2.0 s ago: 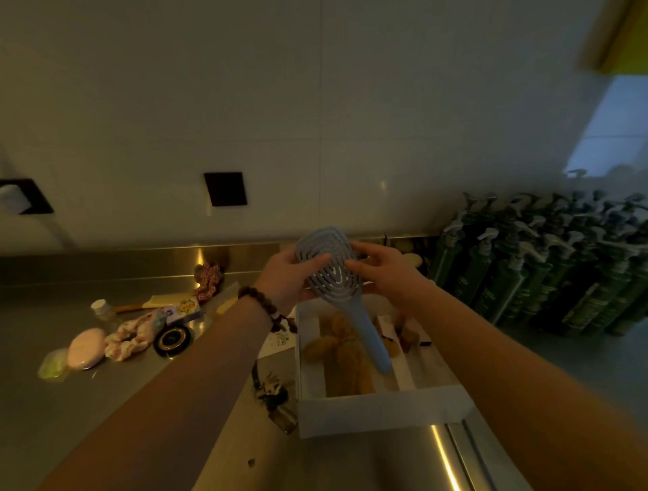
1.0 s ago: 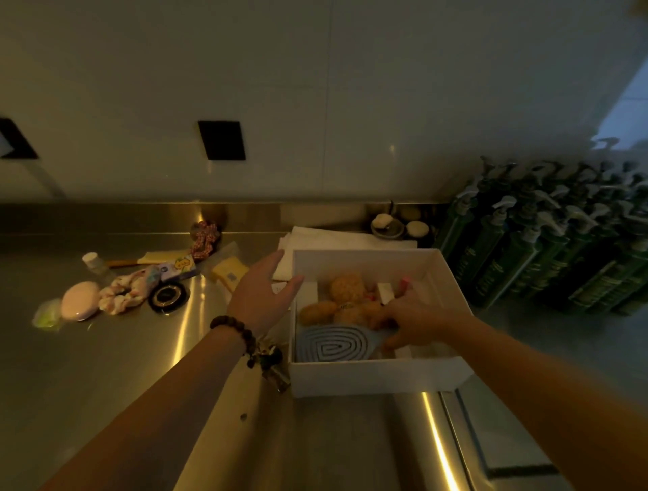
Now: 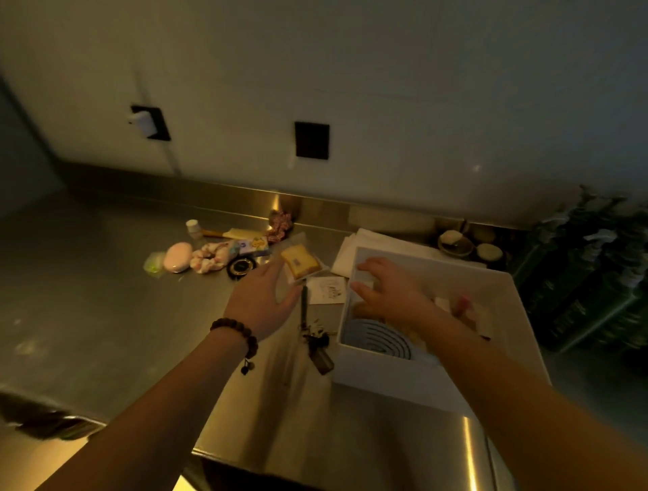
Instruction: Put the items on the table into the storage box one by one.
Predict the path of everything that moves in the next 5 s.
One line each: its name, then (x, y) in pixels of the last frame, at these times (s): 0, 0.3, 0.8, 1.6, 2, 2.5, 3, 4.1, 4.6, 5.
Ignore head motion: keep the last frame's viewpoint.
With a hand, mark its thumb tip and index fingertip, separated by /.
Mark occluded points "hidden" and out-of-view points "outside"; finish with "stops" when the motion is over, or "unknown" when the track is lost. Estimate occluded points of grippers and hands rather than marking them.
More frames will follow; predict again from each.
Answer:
yellow item in clear packet: (300, 260) (300, 260) (289, 253) (282, 238) (347, 198) (447, 292) (449, 333) hidden (412, 309) (412, 309)
round black compact: (241, 266) (241, 266) (241, 266) (247, 259) (291, 218) (385, 239) (406, 262) (370, 287) (366, 279) (366, 279)
left hand: (300, 281)/(283, 253) (251, 276)/(237, 253) (253, 279)/(249, 257) (255, 267)/(249, 248) (300, 231)/(294, 204) (396, 255)/(392, 223) (414, 282)/(422, 241) (326, 258)/(319, 234) (329, 252)/(320, 230) (258, 252)/(251, 233)
right hand: (350, 281)/(354, 261) (287, 277)/(295, 262) (279, 270)/(303, 252) (279, 255)/(296, 235) (346, 219)/(368, 198) (450, 317)/(459, 282) (441, 317)/(447, 286) (379, 278)/(381, 283) (408, 237)/(382, 254) (309, 227)/(295, 244)

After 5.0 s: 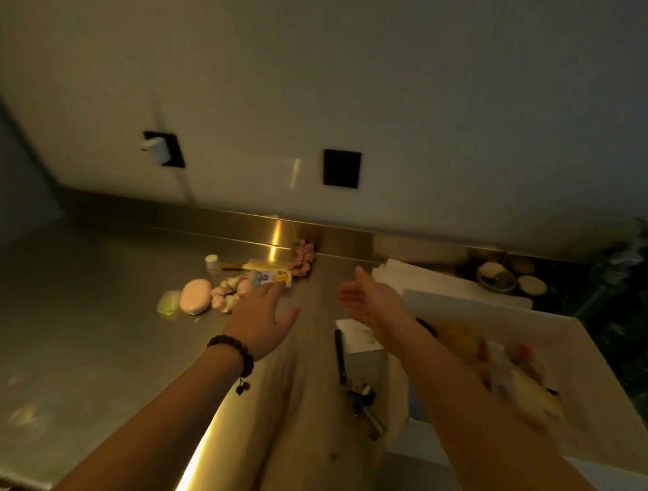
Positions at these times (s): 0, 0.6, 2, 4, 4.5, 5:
pink oval case: (195, 296) (199, 293) (413, 311) (434, 344) stops
small purple printed carton: (275, 277) (268, 280) (496, 302) (494, 344) (498, 352) (498, 352)
left hand: (299, 301)/(287, 276) (200, 306)/(194, 275) (432, 342)/(413, 281) (425, 334)/(412, 291) (346, 330)/(326, 294) (207, 314)/(198, 289)
right hand: (356, 270)/(338, 289) (254, 291)/(263, 262) (476, 299)/(498, 278) (498, 350)/(493, 347) (387, 314)/(391, 290) (250, 312)/(264, 295)

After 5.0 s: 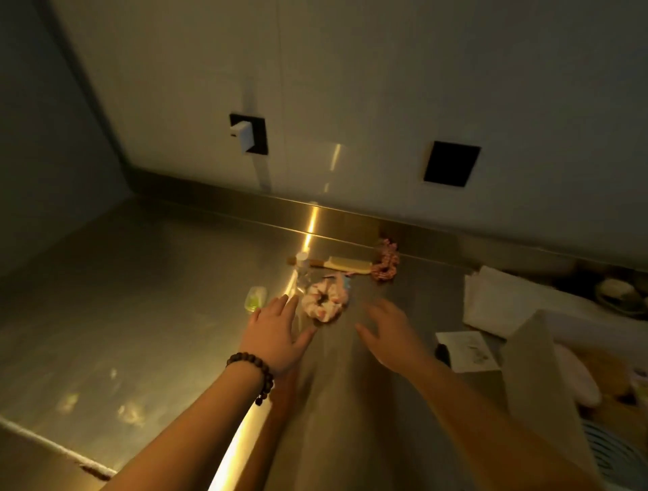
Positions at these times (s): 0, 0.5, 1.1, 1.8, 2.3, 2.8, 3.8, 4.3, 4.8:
small clear case with green contents: (255, 300) (280, 300) (315, 300) (624, 357) (647, 381) outside (545, 360) hidden hidden
pale pink scrunchie: (326, 299) (321, 298) (367, 280) outside outside outside stops
left hand: (314, 322)/(297, 291) (274, 316)/(264, 277) (331, 309)/(326, 279) outside/(639, 329) outside outside (535, 348)/(502, 311) (510, 341)/(476, 303) (356, 310)/(334, 283)
right hand: (356, 322)/(363, 302) (309, 312)/(319, 287) (363, 296)/(364, 286) outside outside outside (582, 323)/(570, 338) (566, 323)/(547, 306) (395, 316)/(404, 291)

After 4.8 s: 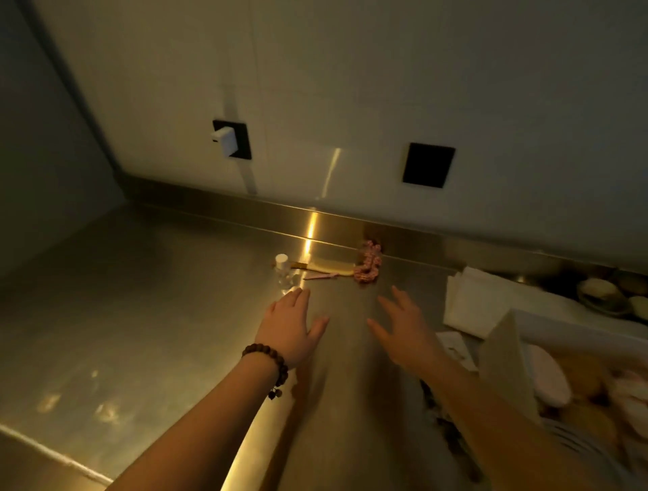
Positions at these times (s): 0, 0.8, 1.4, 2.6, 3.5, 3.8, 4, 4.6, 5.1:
small clear bottle with white cap: (283, 271) (285, 273) (271, 264) (266, 262) (488, 285) (616, 357) outside outside outside
cream comb with brown handle: (319, 266) (319, 266) (315, 263) (333, 251) outside outside outside outside outside
thin pink tweezers: (320, 276) (320, 276) hidden (319, 263) (613, 313) outside outside outside outside
left hand: (327, 311)/(308, 284) (290, 279)/(290, 261) (274, 269)/(275, 257) (270, 268)/(269, 255) (503, 312)/(500, 286) outside/(644, 355) outside outside outside
right hand: (367, 316)/(379, 292) (313, 282)/(320, 254) (327, 266)/(327, 266) (322, 274)/(322, 269) (626, 335)/(625, 332) outside outside outside outside

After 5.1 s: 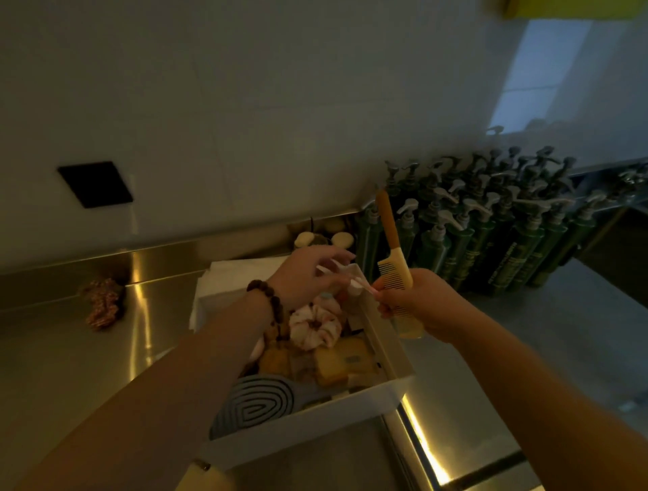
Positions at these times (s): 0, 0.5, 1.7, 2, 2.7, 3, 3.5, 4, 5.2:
cream comb with brown handle: (397, 263) (381, 272) (293, 309) (292, 309) (299, 306) stops
red checked scrunchie: (103, 304) (103, 304) (103, 304) (103, 304) (103, 304) (103, 304) (103, 304) (100, 303) (102, 269)
keys with black strap: (193, 441) (193, 441) (193, 441) (193, 441) (193, 441) (193, 441) (171, 410) (113, 339) (155, 270)
left hand: (348, 276)/(356, 258) (318, 346)/(317, 343) (257, 316)/(259, 310) (264, 315)/(260, 299) (56, 394)/(33, 371) (34, 401)/(29, 367) (73, 410)/(79, 372) (65, 344)/(68, 317) (69, 271)/(68, 266)
right hand: (375, 296)/(372, 293) (358, 292)/(361, 302) (322, 314)/(311, 303) (303, 312)/(309, 295) (121, 358)/(145, 324) (102, 372)/(140, 344) (164, 424)/(176, 416) (117, 323)/(121, 323) (147, 247)/(144, 243)

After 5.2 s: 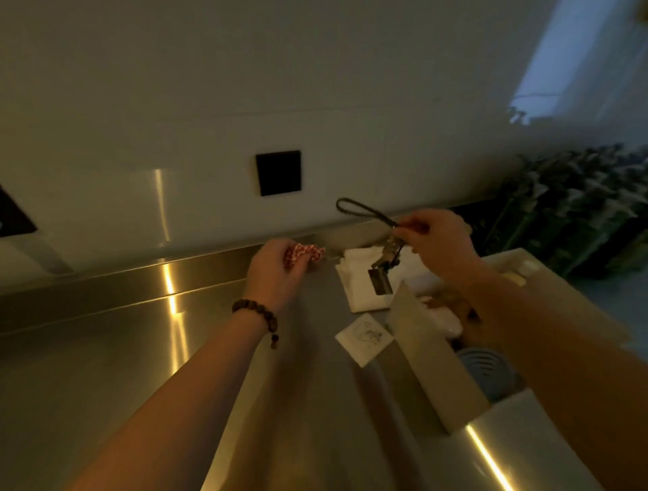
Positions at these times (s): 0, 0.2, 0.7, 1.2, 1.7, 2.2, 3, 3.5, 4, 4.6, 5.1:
red checked scrunchie: (303, 254) (350, 248) (493, 270) (500, 285) (516, 292) (538, 342) (549, 354) stops
keys with black strap: (387, 253) (473, 257) (576, 296) (561, 327) (539, 310) (539, 310) (539, 310) (539, 310) (539, 310) (539, 310) hidden
white printed sachet: (364, 338) (364, 338) (364, 338) (364, 338) (364, 338) (364, 338) (364, 338) (364, 338) (363, 333) (346, 323) (502, 280)
left hand: (308, 254)/(299, 250) (360, 250)/(350, 245) (519, 271)/(510, 268) (522, 282)/(520, 282) (536, 300)/(531, 282) (536, 330)/(536, 332) (462, 321)/(428, 297) (324, 374)/(294, 343) (312, 375)/(292, 343) (330, 332)/(323, 305) (467, 279)/(466, 285)
right hand: (394, 231)/(393, 227) (476, 229)/(479, 230) (589, 277)/(591, 278) (561, 300)/(549, 281) (552, 308)/(536, 294) (552, 318)/(561, 313) (498, 301)/(482, 282) (349, 356)/(354, 332) (359, 353)/(365, 329) (369, 315)/(360, 319) (521, 263)/(519, 261)

